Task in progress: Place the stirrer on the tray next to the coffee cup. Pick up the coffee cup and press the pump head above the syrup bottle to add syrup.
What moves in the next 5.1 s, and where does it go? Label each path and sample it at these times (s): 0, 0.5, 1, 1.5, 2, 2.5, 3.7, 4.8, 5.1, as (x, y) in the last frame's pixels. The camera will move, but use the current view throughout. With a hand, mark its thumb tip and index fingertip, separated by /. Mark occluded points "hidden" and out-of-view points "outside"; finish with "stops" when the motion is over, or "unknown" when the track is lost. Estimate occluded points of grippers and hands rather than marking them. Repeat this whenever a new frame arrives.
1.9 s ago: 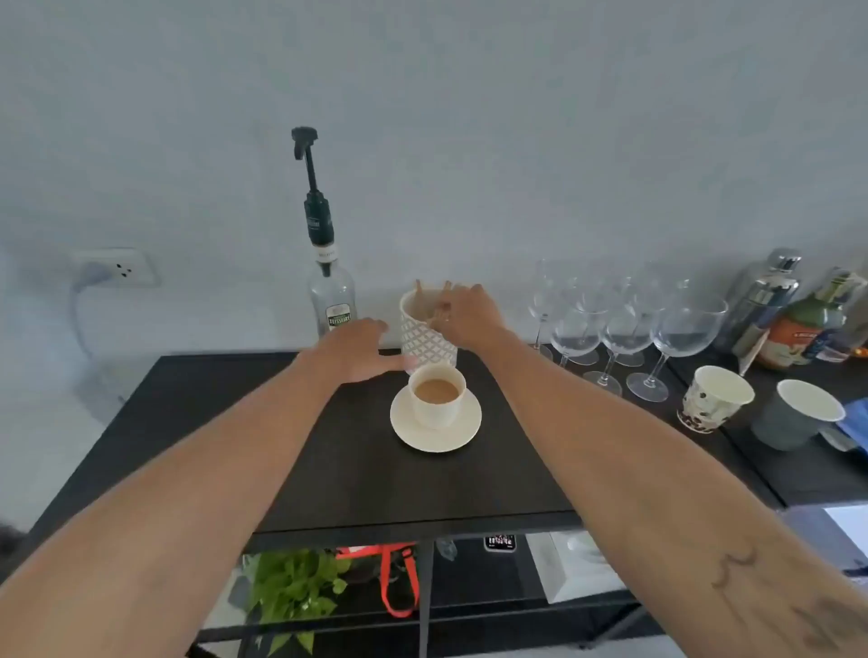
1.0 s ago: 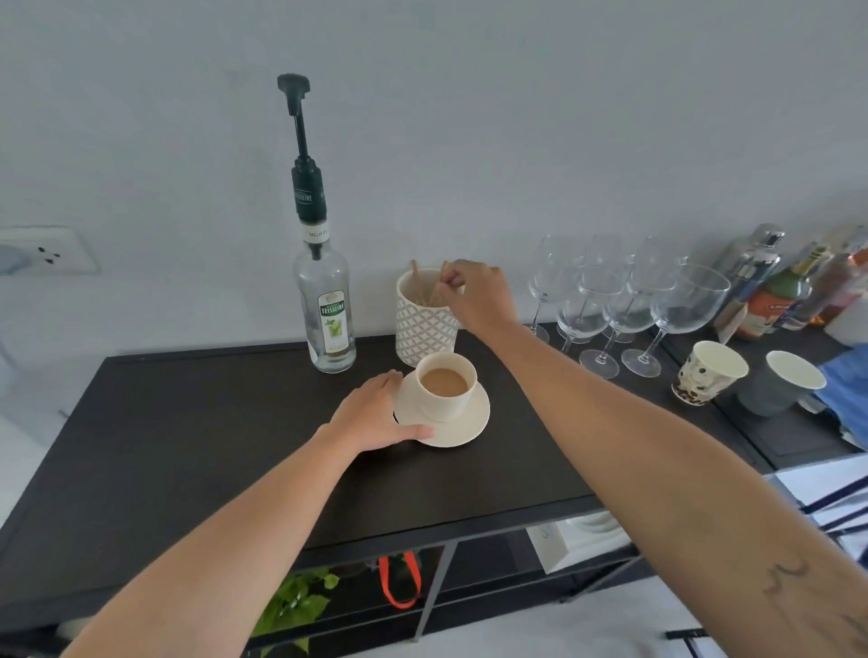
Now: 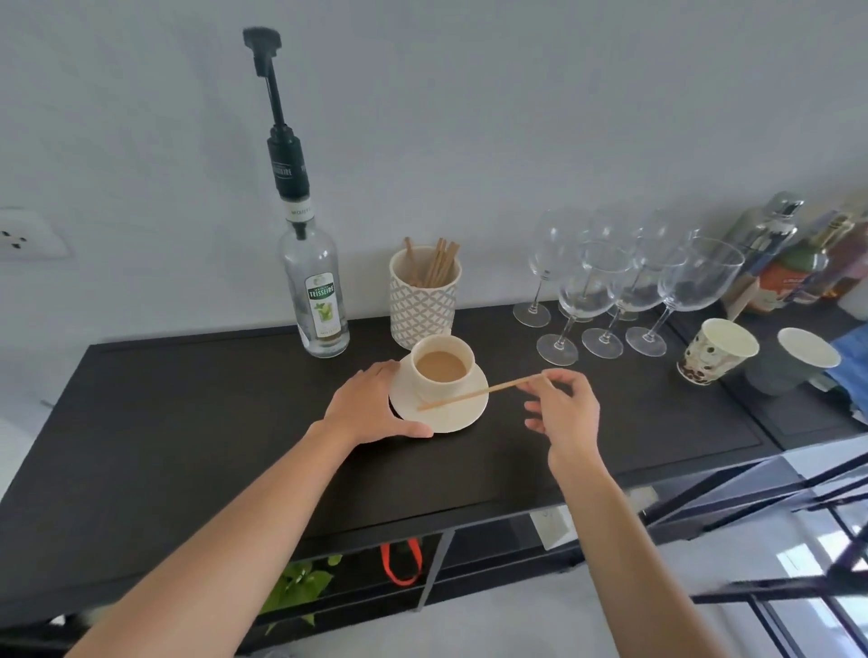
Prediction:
wooden stirrer: (480, 392) (450, 401) (446, 407) (438, 410) (382, 419) (332, 419) (325, 415) stops
white coffee cup: (442, 369) (442, 369) (442, 369) (435, 370) (374, 378) (333, 379) (327, 379) (325, 359) (314, 309)
white saucer: (439, 393) (439, 393) (439, 393) (434, 396) (378, 405) (334, 405) (326, 400) stops
left hand: (433, 430)/(406, 364) (433, 431)/(402, 363) (432, 431)/(403, 363) (429, 433)/(389, 357) (374, 447)/(332, 371) (322, 450)/(294, 371) (320, 445)/(285, 355) (342, 395)/(316, 343) (330, 342)/(301, 291)
right hand: (535, 376)/(545, 371) (494, 391)/(510, 386) (490, 388)/(498, 369) (480, 379)/(481, 355) (425, 386)/(424, 363) (388, 391)/(392, 368) (369, 366)/(373, 353) (371, 381)/(348, 333) (373, 324)/(337, 285)

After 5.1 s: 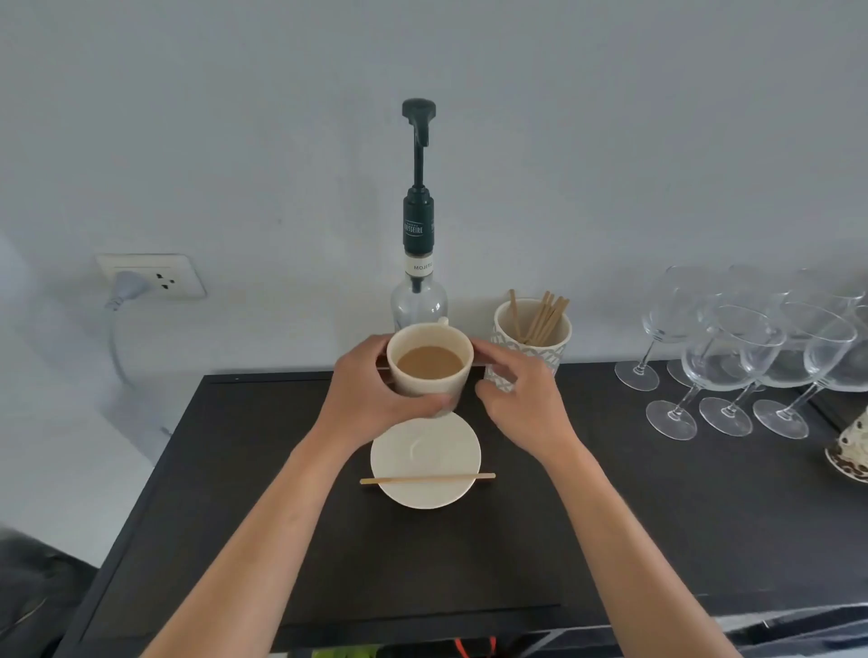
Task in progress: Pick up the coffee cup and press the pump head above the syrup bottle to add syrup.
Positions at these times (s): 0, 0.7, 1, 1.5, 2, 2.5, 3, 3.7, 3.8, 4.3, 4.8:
white coffee cup: (430, 366) (429, 253) (426, 245) (429, 217) (428, 208) stops
left hand: (446, 402)/(417, 346) (448, 270)/(414, 229) (444, 261)/(413, 221) (450, 234)/(416, 187) (449, 225)/(417, 179) stops
right hand: (488, 386)/(454, 342) (394, 96)/(388, 146) (392, 104)/(415, 145) (395, 97)/(415, 148) (395, 101)/(421, 141) (394, 100)/(419, 143) (395, 99)/(421, 141) (398, 99)/(420, 141) (398, 100)/(422, 141) (399, 106)/(425, 141) (398, 98)/(425, 137)

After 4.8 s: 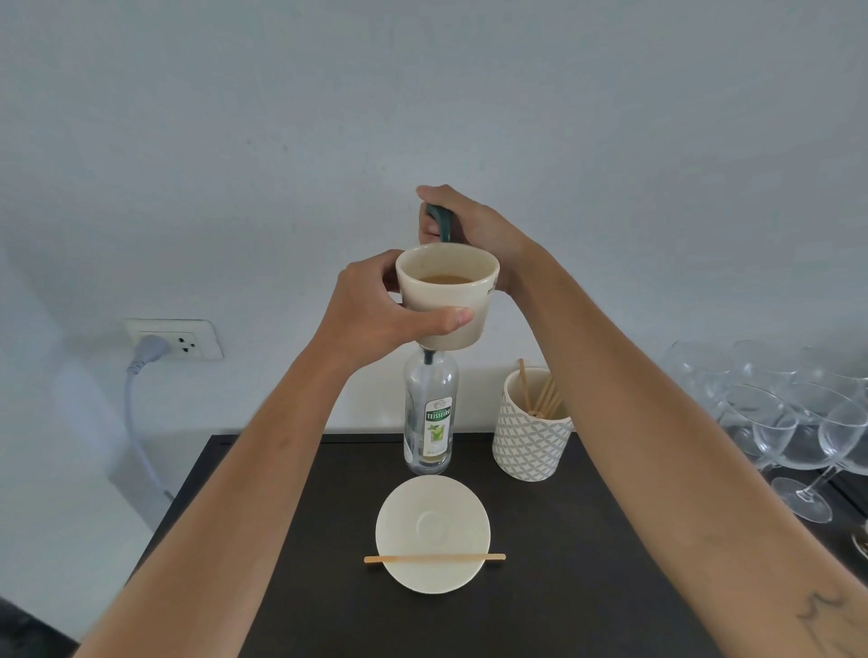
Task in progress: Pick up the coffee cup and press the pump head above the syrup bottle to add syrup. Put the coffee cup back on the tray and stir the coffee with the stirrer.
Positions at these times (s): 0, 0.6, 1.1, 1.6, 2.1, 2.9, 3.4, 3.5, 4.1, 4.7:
white coffee cup: (448, 294) (447, 294) (447, 295) (445, 296) (446, 296) (448, 324) (431, 380) (428, 392) (439, 476) (433, 496)
left hand: (467, 311)/(440, 268) (463, 310)/(437, 266) (460, 314)/(434, 267) (465, 313)/(437, 269) (463, 314)/(437, 270) (468, 349)/(437, 295) (447, 412)/(418, 354) (444, 426)/(414, 368) (459, 515)/(426, 450) (451, 539)/(425, 472)
right hand: (419, 196)/(443, 232) (419, 200)/(442, 235) (419, 200)/(443, 236) (419, 198)/(441, 235) (419, 203)/(442, 237) (458, 204)/(440, 241) (465, 319)/(460, 326) (458, 353)/(453, 359) (461, 454)/(447, 451) (453, 480)/(440, 472)

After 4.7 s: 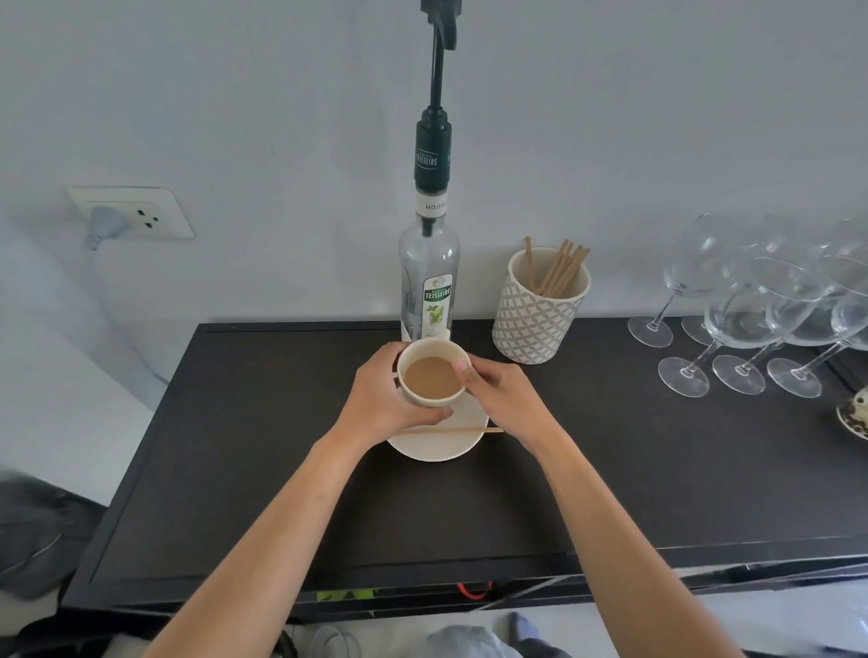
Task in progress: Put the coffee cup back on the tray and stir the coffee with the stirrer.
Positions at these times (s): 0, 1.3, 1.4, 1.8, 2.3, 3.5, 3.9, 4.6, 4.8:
wooden stirrer: (437, 430) (437, 430) (437, 430) (437, 430) (444, 430) (442, 337) (435, 346) (423, 342) (415, 360)
left hand: (451, 414)/(424, 353) (446, 422)/(424, 360) (446, 421)/(425, 361) (446, 425)/(421, 355) (435, 436)/(416, 358) (452, 421)/(415, 356) stops
right hand: (454, 357)/(440, 353) (449, 363)/(438, 368) (449, 362)/(438, 368) (465, 360)/(458, 354) (484, 439)/(489, 432) (441, 294)/(443, 292) (422, 316)/(421, 307) (427, 312)/(429, 309) (417, 322)/(421, 317)

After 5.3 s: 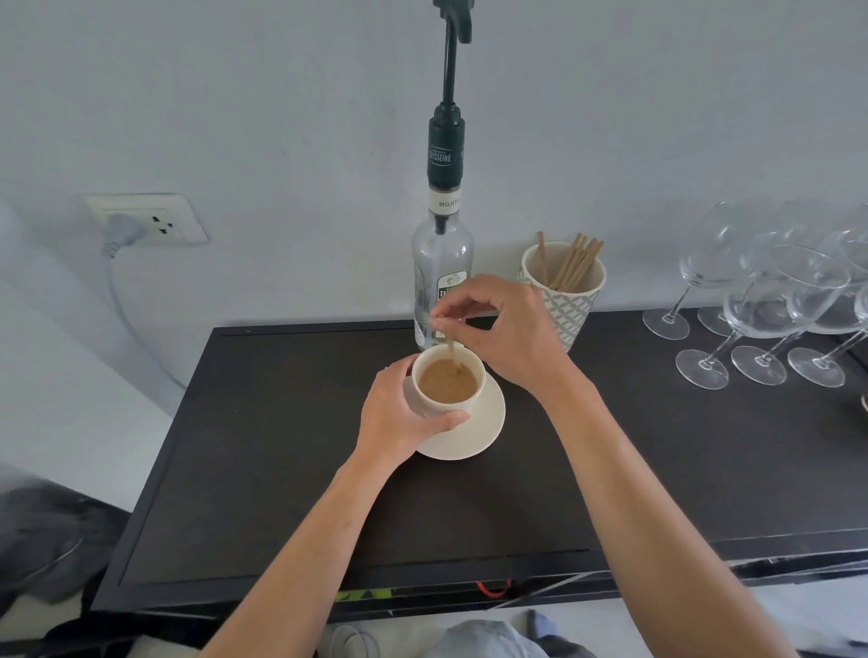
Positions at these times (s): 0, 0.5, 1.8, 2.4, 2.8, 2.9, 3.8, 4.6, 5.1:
wooden stirrer: (452, 346) (434, 358) (437, 352) (444, 349) (428, 362) (422, 353) (436, 344) (426, 356) (456, 361)
right hand: (436, 322)/(438, 317) (430, 328)/(433, 322) (430, 323)/(436, 322) (430, 326)/(438, 325) (424, 334)/(431, 332) (420, 325)/(429, 326) (432, 323)/(442, 323) (428, 336)/(431, 332) (442, 333)/(445, 331)

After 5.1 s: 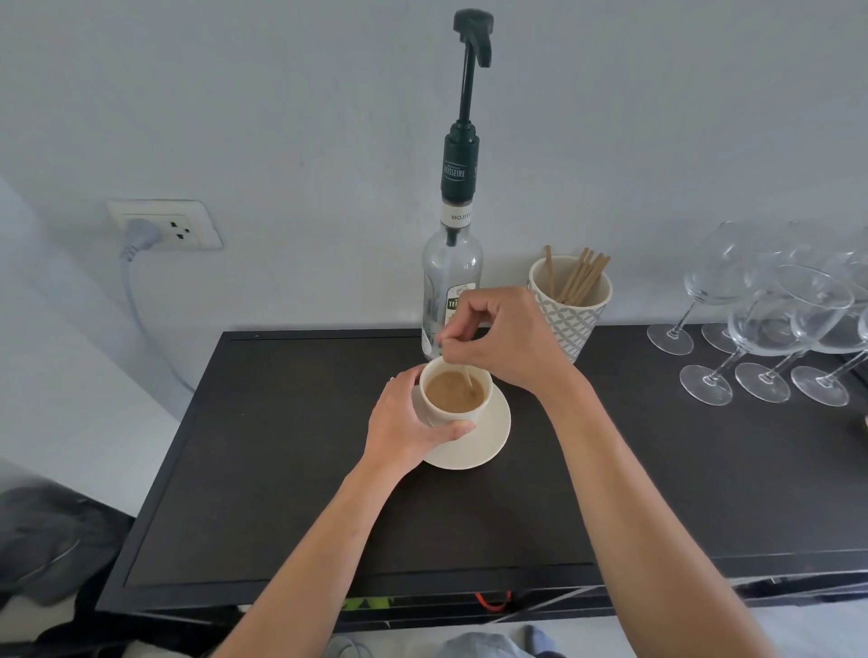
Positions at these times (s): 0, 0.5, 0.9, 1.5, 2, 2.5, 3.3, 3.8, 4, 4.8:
wooden stirrer: (465, 370) (449, 362) (462, 360) (460, 372) (460, 368) (464, 358) (464, 367) (467, 368) (456, 356) (452, 375)

